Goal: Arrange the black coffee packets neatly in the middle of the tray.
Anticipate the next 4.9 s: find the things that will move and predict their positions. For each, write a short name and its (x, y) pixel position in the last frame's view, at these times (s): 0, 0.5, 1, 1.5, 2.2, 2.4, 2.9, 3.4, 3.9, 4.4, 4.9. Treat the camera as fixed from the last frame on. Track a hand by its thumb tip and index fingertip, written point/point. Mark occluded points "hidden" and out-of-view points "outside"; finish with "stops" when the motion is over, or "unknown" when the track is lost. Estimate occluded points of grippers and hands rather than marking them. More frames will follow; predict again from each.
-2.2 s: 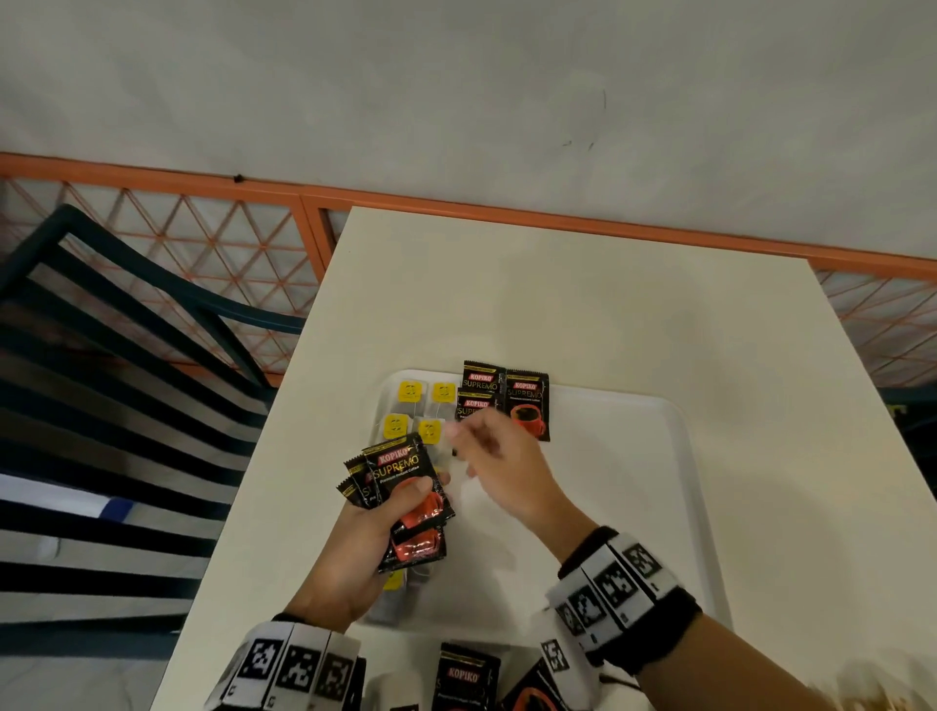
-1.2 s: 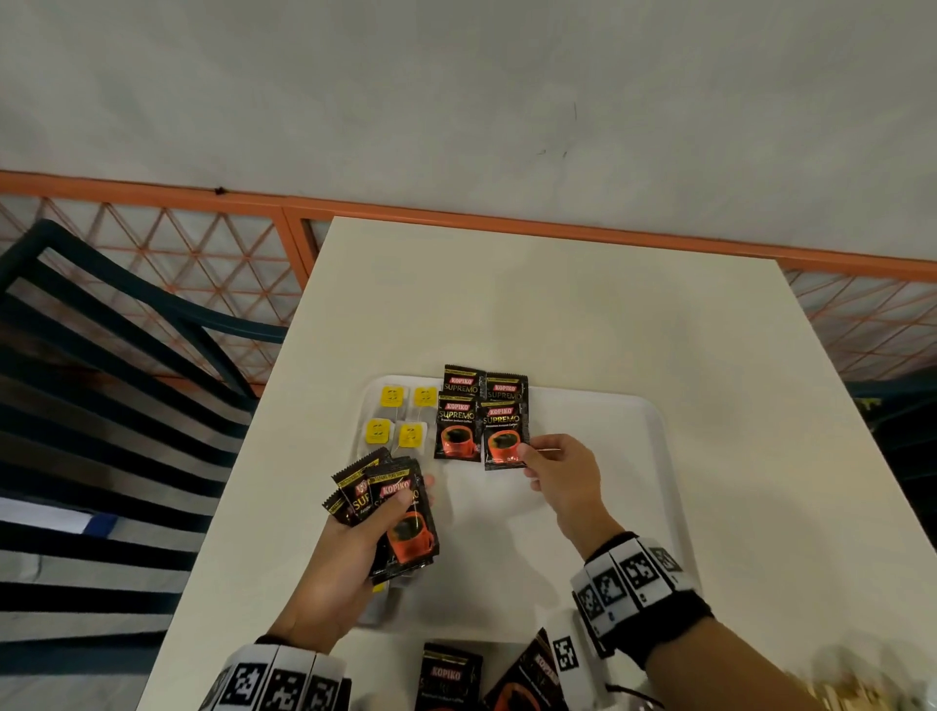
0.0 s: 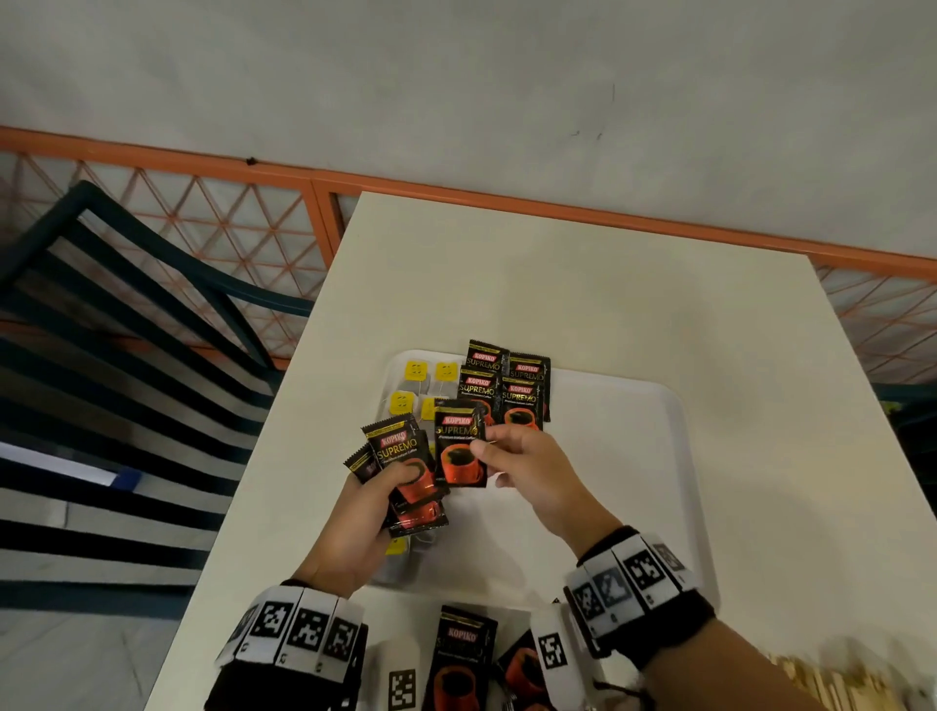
black coffee packet: (460, 443) (475, 425) (477, 413) stops
black coffee packet: (403, 459) (401, 460) (437, 444) (525, 430) (518, 432) (518, 432) (521, 415) stops
black coffee packet: hidden hidden hidden (432, 473) (434, 471) (438, 469) (462, 471) (468, 447) (475, 433) stops
black coffee packet: hidden hidden hidden hidden hidden hidden hidden (383, 477) (413, 477) (516, 453) (519, 455)
black coffee packet: hidden hidden hidden hidden hidden hidden (382, 465) (347, 471) (394, 473) (441, 475) (453, 474)
bunch of black coffee packets: (395, 481) (393, 482) (410, 478) (409, 471) (409, 474) (412, 473) (400, 479) (368, 480) (406, 479) hidden hidden
left hand: (415, 466)/(423, 443) (412, 466)/(411, 446) (447, 457)/(439, 432) (427, 460)/(428, 440) (428, 463)/(428, 446) (432, 461)/(427, 437) (421, 466)/(428, 450) (381, 471)/(384, 457) (428, 463)/(427, 452) (444, 478)/(457, 459) (450, 478)/(442, 454)
right hand: (473, 442)/(475, 434) (488, 418)/(505, 413) (456, 442)/(453, 440) (536, 432)/(534, 431) (531, 429)/(552, 429) (535, 418)/(542, 416) (472, 469)/(466, 472) (483, 445)/(495, 439) (441, 460)/(446, 465) (536, 470)/(534, 463) (538, 468)/(555, 464)

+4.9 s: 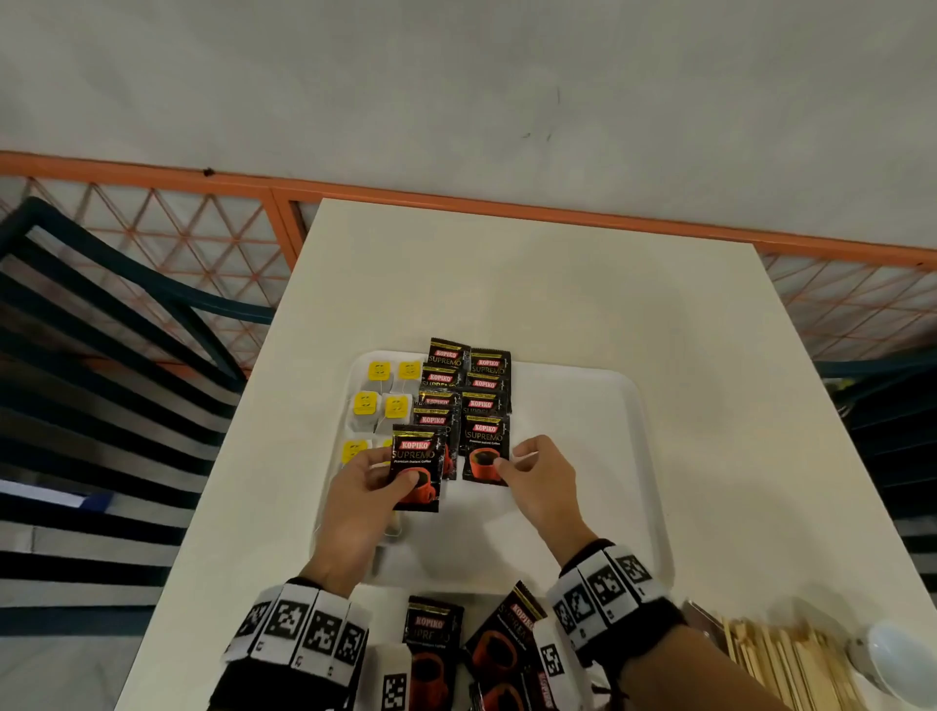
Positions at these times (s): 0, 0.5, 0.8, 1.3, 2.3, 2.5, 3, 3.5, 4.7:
bunch of black coffee packets: (473, 652) (473, 652) (473, 652) (473, 652) (473, 652) (473, 652) (473, 652) (486, 705) (369, 709)
left hand: (412, 471)/(404, 449) (427, 458)/(414, 444) (418, 461)/(405, 449) (404, 441)/(396, 430) (417, 406)/(423, 400) (404, 406)/(411, 401) (386, 540)/(397, 537) (442, 687)/(418, 645) (399, 688)/(409, 671)
right hand: (500, 457)/(516, 453) (490, 464)/(493, 458) (491, 465)/(493, 461) (453, 480)/(461, 459) (424, 511)/(419, 467) (481, 455)/(502, 417) (500, 459)/(519, 429) (502, 682)/(546, 608) outside

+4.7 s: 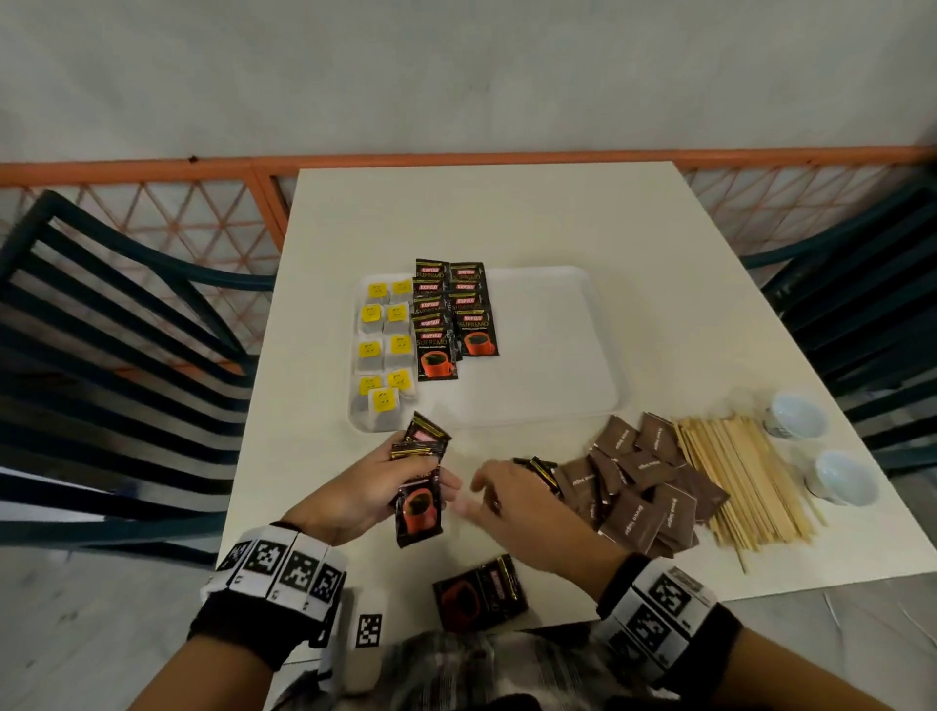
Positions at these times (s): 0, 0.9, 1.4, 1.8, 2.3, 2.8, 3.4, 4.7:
bunch of black coffee packets: (419, 481) (425, 489) (400, 459) (458, 438) (450, 400) (407, 381) (372, 364) (362, 396)
black coffee packet: hidden hidden hidden hidden hidden (454, 394) (476, 350) (471, 330)
black coffee packet: hidden hidden hidden hidden hidden (413, 357) (385, 328) (425, 340)
left hand: (438, 456)/(443, 450) (442, 468)/(458, 469) (419, 443)/(427, 438) (453, 392)/(466, 397) (479, 404)/(470, 371) (428, 395)/(421, 366) (389, 363)/(392, 346) (382, 393)/(379, 376)
right hand: (449, 509)/(467, 485) (503, 492)/(530, 442) (498, 505)/(504, 461) (467, 444)/(464, 403) (471, 388)/(487, 387) (460, 384)/(471, 360) (490, 345)/(495, 344) (443, 353)/(444, 356)

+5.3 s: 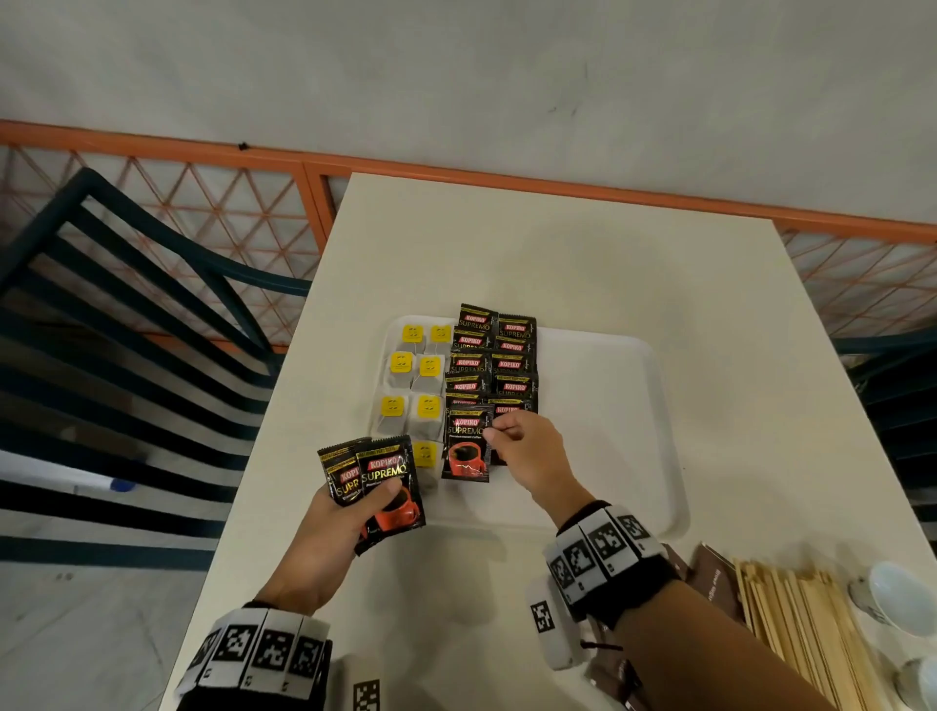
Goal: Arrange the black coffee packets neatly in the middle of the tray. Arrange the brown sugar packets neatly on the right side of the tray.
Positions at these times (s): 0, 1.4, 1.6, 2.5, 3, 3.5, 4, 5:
bunch of black coffee packets: (373, 488) (420, 471) (425, 470) hidden hidden hidden hidden hidden
black coffee packet: (391, 485) (513, 449) (514, 448) (509, 429) stops
black coffee packet: hidden (433, 473) (439, 471) (457, 480) (451, 473) stops
black coffee packet: (343, 475) (397, 460) (400, 462) (390, 474) (503, 471) (514, 483) (518, 490) (518, 490)
bunch of brown sugar packets: (681, 601) (681, 601) (681, 601) (681, 601) (681, 601) (681, 601) (684, 650) (552, 596)
left hand: (396, 483)/(394, 459) (436, 483)/(433, 447) (442, 480)/(439, 445) (402, 472)/(410, 454) (461, 492)/(464, 473) (468, 547)/(477, 535) (650, 662)/(631, 581) (572, 555)/(576, 555)
right hand: (487, 426)/(491, 420) (524, 444)/(538, 443) (525, 443)/(541, 443) (466, 475)/(483, 462) (512, 469)/(516, 468) (533, 484)/(546, 480) (699, 645)/(707, 630) (689, 613)/(706, 594)

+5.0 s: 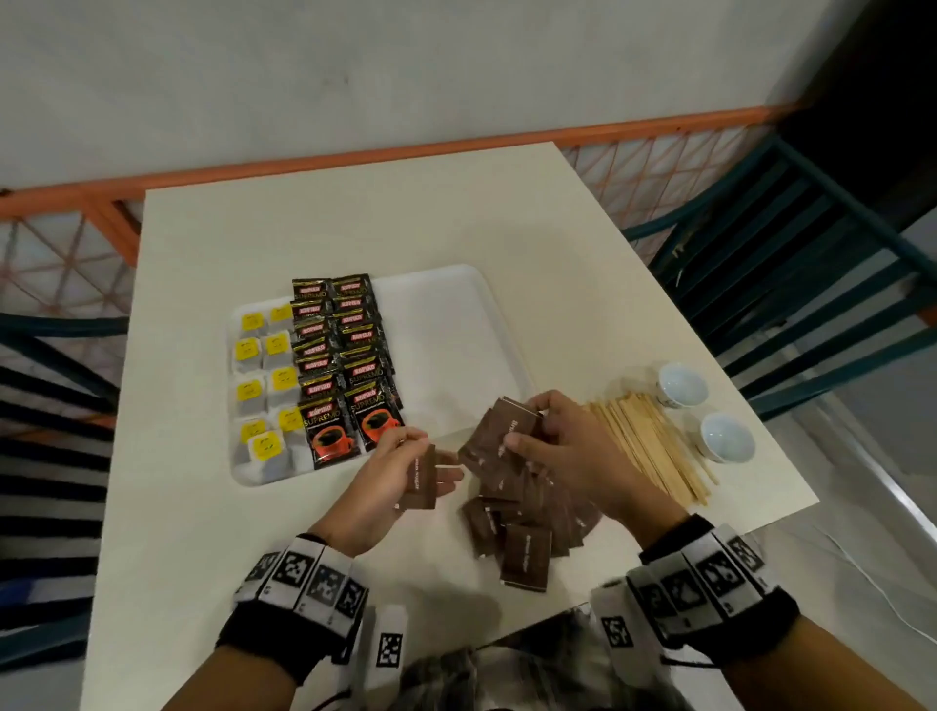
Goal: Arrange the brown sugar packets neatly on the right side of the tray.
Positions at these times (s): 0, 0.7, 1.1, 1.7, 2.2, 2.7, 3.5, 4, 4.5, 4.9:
bunch of brown sugar packets: (419, 478) (384, 512) (393, 491) (388, 485) (383, 493) (403, 491) (394, 479) (401, 468) (414, 466) (412, 465)
left hand: (425, 440)/(431, 440) (410, 460)/(418, 477) (424, 460)/(418, 458) (400, 467)/(411, 439) (398, 475)/(404, 451) (430, 475)/(425, 450) (403, 440)/(420, 428) (427, 445)/(437, 423) (441, 449)/(448, 425) (441, 449)/(446, 425)
right hand: (507, 437)/(517, 419) (500, 493)/(459, 471) (457, 481)/(456, 466) (469, 503)/(448, 453) (461, 461)/(457, 457) (477, 515)/(475, 469) (456, 449)/(447, 424) (454, 478)/(447, 407) (546, 527)/(517, 477) (518, 464)/(499, 453)

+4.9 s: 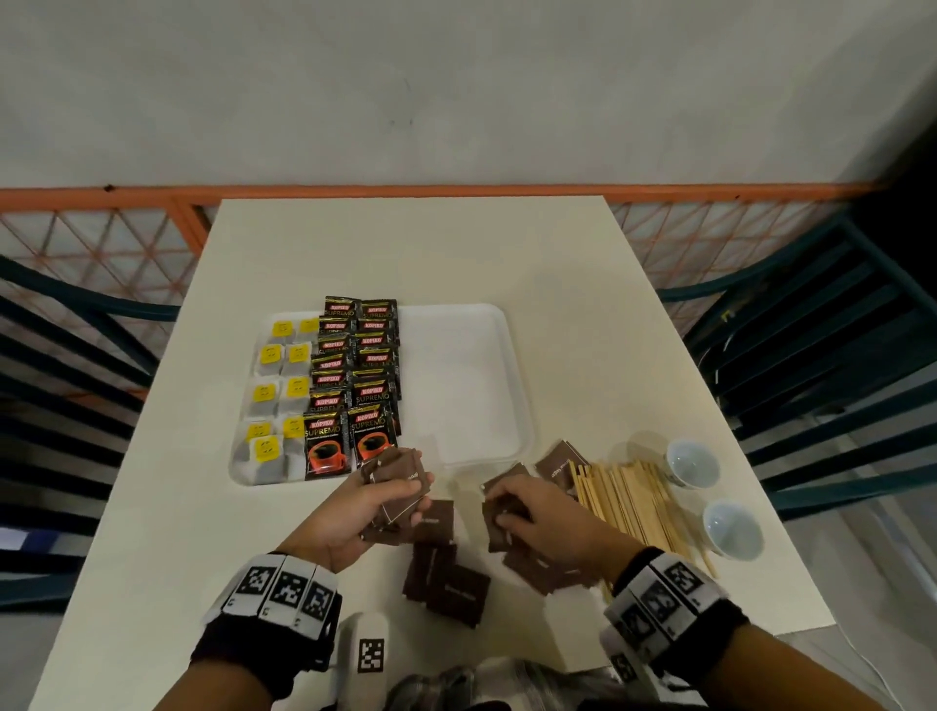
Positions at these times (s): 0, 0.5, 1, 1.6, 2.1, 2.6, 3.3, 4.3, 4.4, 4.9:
bunch of brown sugar packets: (394, 494) (396, 490) (332, 501) (329, 481) (332, 431) (394, 388) (306, 409) (323, 396) (326, 393) (332, 365)
brown sugar packet: hidden hidden hidden (366, 471) (368, 410) (446, 324) (423, 306) (414, 306) (411, 302) (397, 282)
brown sugar packet: hidden hidden hidden hidden hidden (412, 374) (322, 395) (339, 383) (341, 380) (354, 350)
left hand: (421, 484)/(432, 461) (422, 471)/(430, 446) (363, 493)/(369, 461) (338, 472)/(355, 440) (364, 427)/(373, 391) (417, 391)/(412, 367) (325, 404)/(316, 367) (348, 399)/(338, 367) (348, 394)/(341, 365) (346, 355)/(349, 342)
right hand: (498, 514)/(482, 499) (413, 463)/(432, 463) (445, 589)/(411, 542) (377, 465)/(368, 449) (400, 407)/(384, 409) (449, 349)/(444, 345) (438, 306)/(435, 304) (432, 297)/(439, 293) (427, 292)/(433, 290) (364, 351)/(367, 342)

